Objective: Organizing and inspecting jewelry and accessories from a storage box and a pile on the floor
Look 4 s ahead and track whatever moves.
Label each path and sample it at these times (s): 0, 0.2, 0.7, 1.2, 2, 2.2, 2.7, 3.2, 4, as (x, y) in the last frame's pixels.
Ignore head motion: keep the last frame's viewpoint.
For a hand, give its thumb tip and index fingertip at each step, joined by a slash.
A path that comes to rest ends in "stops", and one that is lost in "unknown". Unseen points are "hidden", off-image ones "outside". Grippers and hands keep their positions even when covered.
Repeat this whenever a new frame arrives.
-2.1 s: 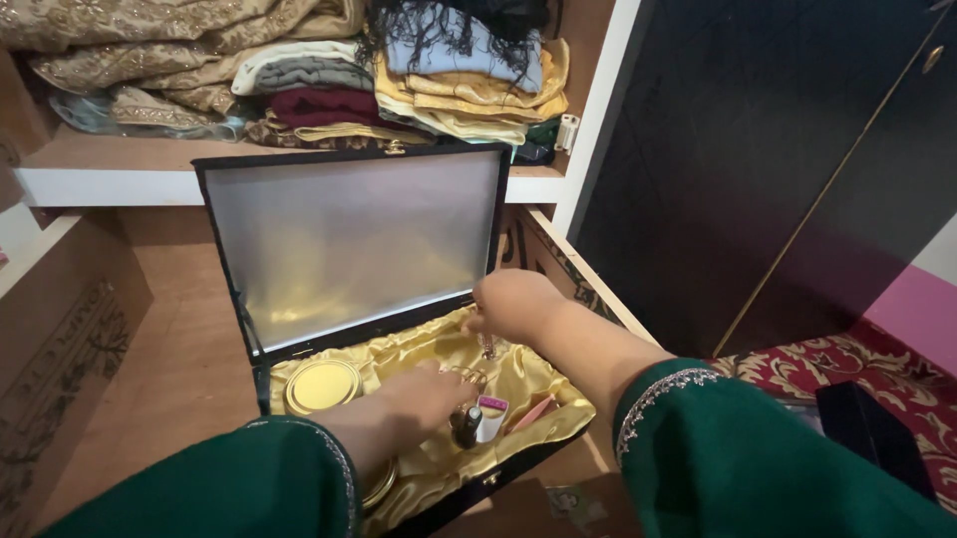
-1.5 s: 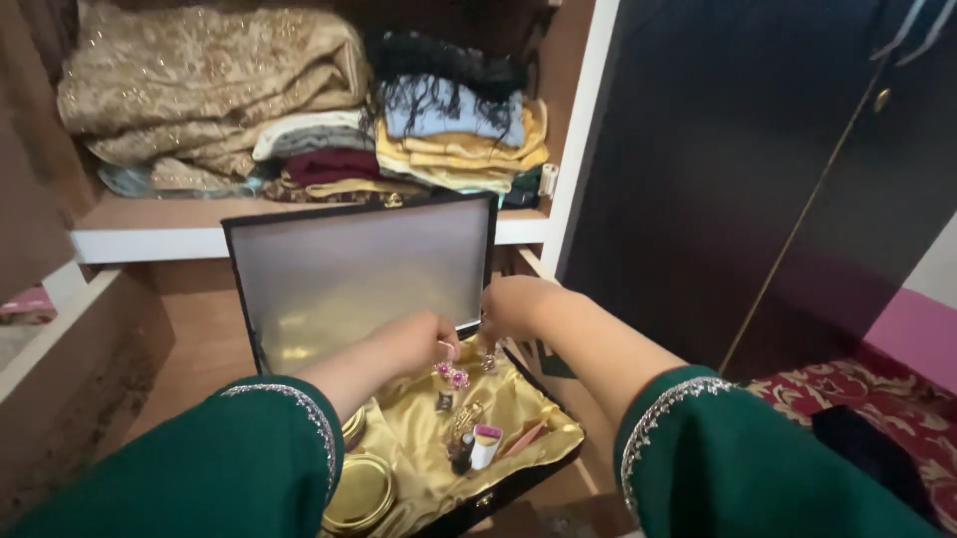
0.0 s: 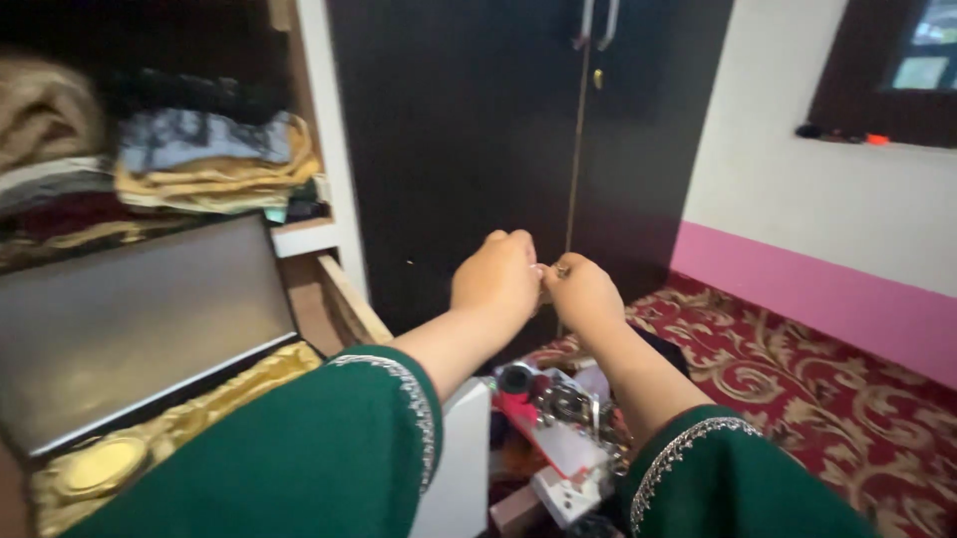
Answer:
pink floral dangling earring: (538, 275) (612, 318) (611, 390) hidden hidden hidden hidden hidden hidden
dangling earring with metal pendant: (561, 272) (620, 307) (631, 390) hidden hidden hidden hidden hidden hidden
left hand: (536, 273)/(527, 272) (601, 310)/(591, 301) (608, 391)/(604, 388) (632, 421)/(623, 404) (609, 381)/(618, 368) (612, 336)/(624, 326) (463, 288)/(470, 290) (283, 347)/(286, 338) (245, 448)/(272, 434)
right hand: (544, 271)/(551, 276) (609, 305)/(610, 308) (644, 394)/(636, 383) (617, 420)/(623, 421) (619, 370)/(617, 370) (631, 315)/(620, 313) (496, 265)/(489, 264) (292, 307)/(292, 302) (289, 417)/(284, 420)

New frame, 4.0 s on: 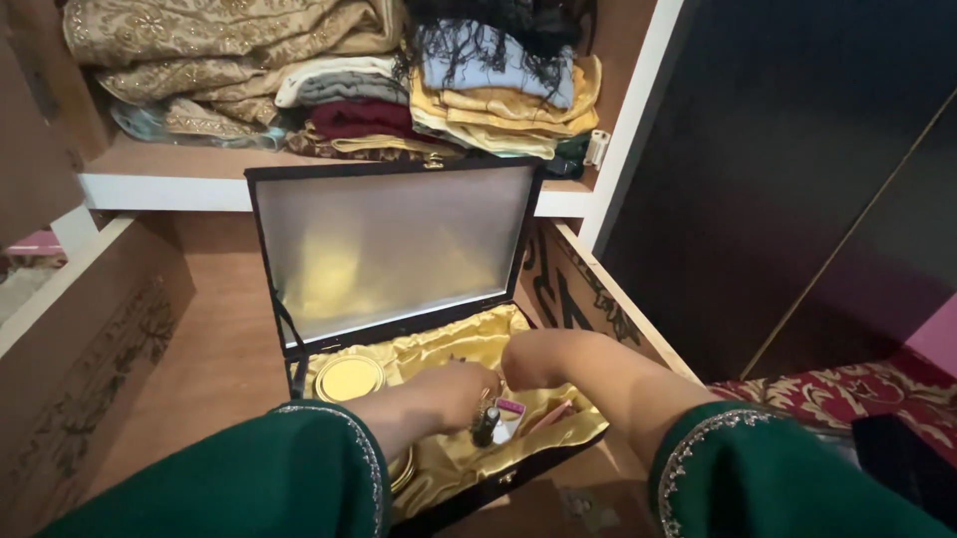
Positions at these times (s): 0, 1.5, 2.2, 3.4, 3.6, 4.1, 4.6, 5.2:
small dark bottle: (484, 426) hidden hidden (475, 365) (480, 356) (488, 358) (489, 359) (502, 325)
thin pink stick: (547, 418) hidden (500, 452) (470, 333) (472, 331) (460, 352) (461, 357) (474, 318)
brownish lip gloss tube: (561, 412) hidden hidden (535, 403) (541, 393) (543, 396) (546, 398) (554, 370)
gold hair clip with chain: (485, 391) (485, 391) (485, 391) (485, 391) (485, 391) (479, 396) (473, 374) (465, 347)
left hand: (474, 404)/(494, 397) (439, 426)/(450, 422) (434, 429)/(438, 416) (485, 354)/(463, 370) (496, 356)/(478, 372) (463, 424)/(474, 426) (445, 442)/(455, 421) (461, 356)/(461, 352)
right hand: (515, 386)/(503, 385) (550, 449)/(550, 444) (545, 456)/(536, 446) (482, 383)/(483, 373) (477, 390)/(484, 369) (497, 393)/(502, 378) (503, 387)/(509, 381) (509, 365)/(515, 340)

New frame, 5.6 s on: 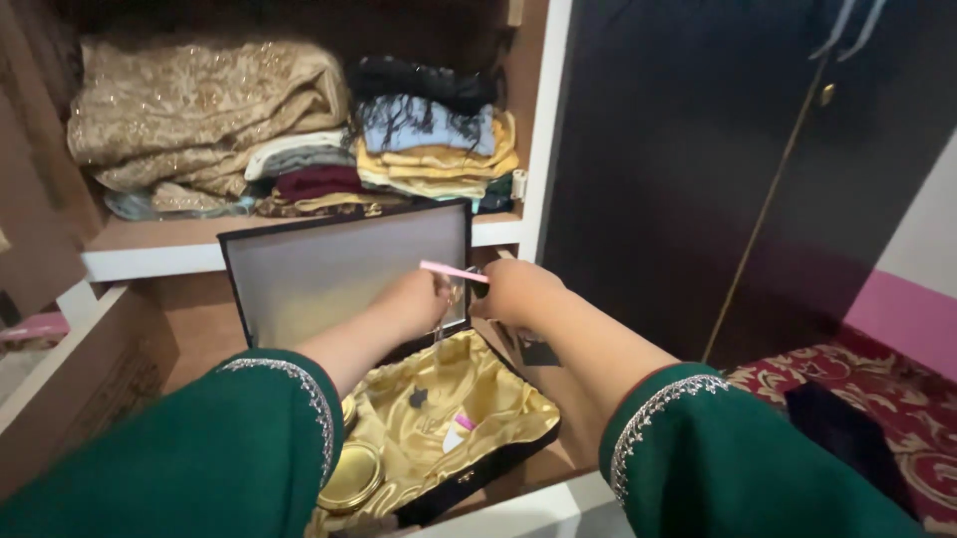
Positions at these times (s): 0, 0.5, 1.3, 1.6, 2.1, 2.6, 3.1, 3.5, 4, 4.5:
small dark bottle: (477, 284) (603, 272) (939, 347) (918, 400) hidden hidden hidden hidden hidden hidden
thin pink stick: (453, 272) (622, 207) outside outside (848, 402) (783, 446) (798, 417) (780, 457) hidden hidden
brownish lip gloss tube: (571, 343) (675, 314) outside outside (929, 498) (879, 488) (839, 479) (820, 488) (845, 495) (845, 495)
gold hair clip with chain: (446, 296) (626, 167) outside (912, 357) hidden hidden hidden hidden hidden hidden
left hand: (448, 290)/(448, 300) (592, 182)/(600, 175) (915, 286)/(933, 276) (856, 368)/(873, 364) (803, 446)/(810, 435) (787, 483)/(789, 470) (795, 499)/(785, 480) (794, 517)/(780, 496) (800, 480)/(793, 462) (857, 349)/(873, 334)
right hand: (472, 319)/(491, 299) (590, 264)/(601, 269) (954, 323)/(947, 352) (922, 386)/(922, 413) (838, 444)/(843, 450) (796, 485)/(814, 485) (807, 448)/(806, 441) (821, 477)/(817, 477) (809, 470)/(809, 464) (805, 403)/(796, 391)

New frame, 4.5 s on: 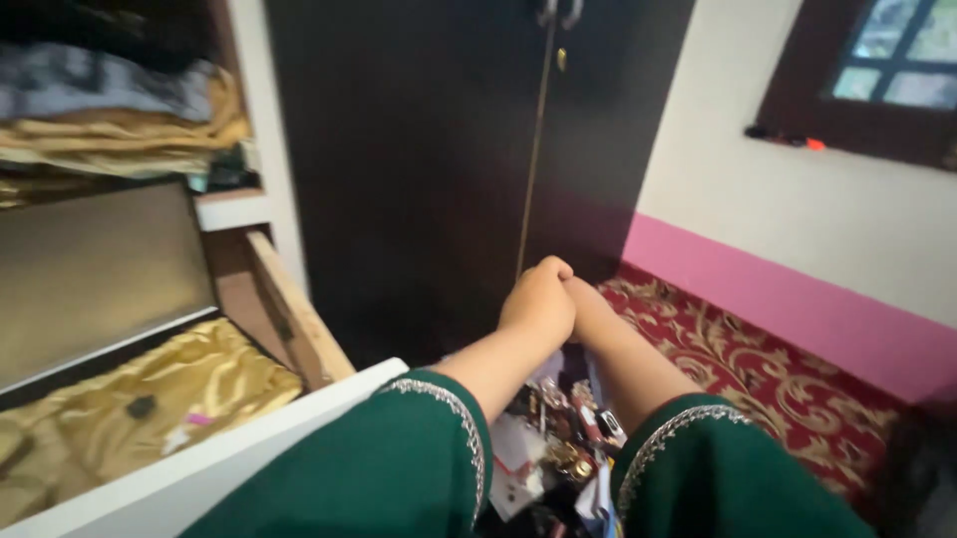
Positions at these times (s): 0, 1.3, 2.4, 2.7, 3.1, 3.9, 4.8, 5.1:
white and pink plastic clip: (187, 430) (187, 430) hidden hidden (186, 487) (187, 459) (193, 339) (314, 300)
small dark ornament: (141, 407) (141, 407) (141, 407) (141, 407) (137, 447) (146, 457) hidden hidden
left hand: (553, 293)/(568, 277) (102, 389)/(123, 394) (86, 491)/(136, 450) (94, 493)/(150, 467) (88, 493)/(144, 467) (132, 477)/(144, 487) (151, 345)/(168, 343) (279, 285)/(291, 290)
right hand: (552, 346)/(547, 336) (163, 439)/(154, 419) (172, 488)/(184, 470) (148, 493)/(131, 473) (172, 473)/(167, 466) (206, 440)/(220, 444) (188, 356)/(179, 351) (308, 305)/(286, 303)

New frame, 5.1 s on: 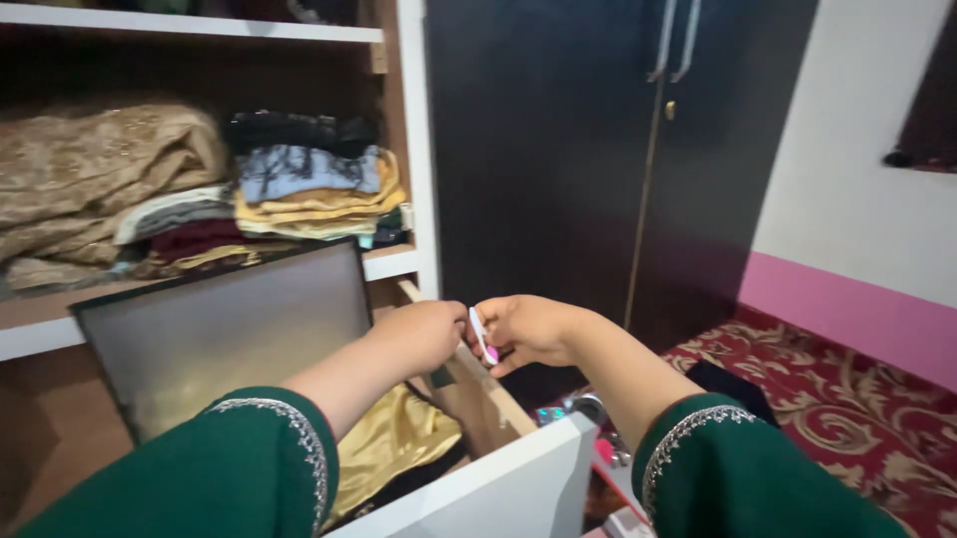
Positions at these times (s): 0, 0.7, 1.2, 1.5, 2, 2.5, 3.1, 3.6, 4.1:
white and pink plastic clip: (483, 336) (682, 360) (722, 393) (725, 425) hidden hidden hidden hidden hidden
left hand: (461, 323)/(465, 328) (646, 338)/(634, 349) (691, 411)/(684, 411) (684, 443)/(682, 448) (691, 421)/(685, 425) (699, 412)/(685, 402) (666, 296)/(643, 310) (515, 264)/(506, 263) (298, 351)/(307, 341)
right hand: (485, 341)/(468, 339) (663, 371)/(666, 361) (727, 401)/(722, 395) (722, 431)/(732, 418) (696, 453)/(703, 447) (693, 448)/(706, 440) (649, 325)/(650, 340) (516, 272)/(513, 280) (348, 318)/(350, 316)

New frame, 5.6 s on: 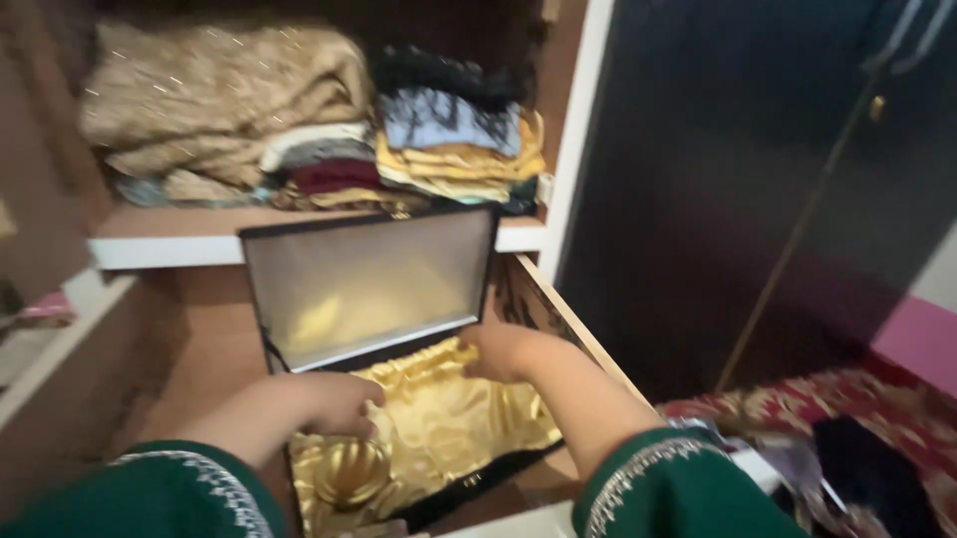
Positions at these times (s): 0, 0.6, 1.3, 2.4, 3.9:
glass jar with gold lid: (351, 469) (355, 471) (358, 477) (432, 376) (442, 352)
left hand: (376, 435)/(383, 403) (380, 484)/(372, 426) (384, 483)/(372, 448) (450, 339)/(437, 346) (423, 289)/(430, 334)
right hand: (463, 372)/(461, 349) (463, 378)/(462, 361) (463, 387)/(464, 375) (446, 324)/(456, 369) (459, 297)/(458, 340)

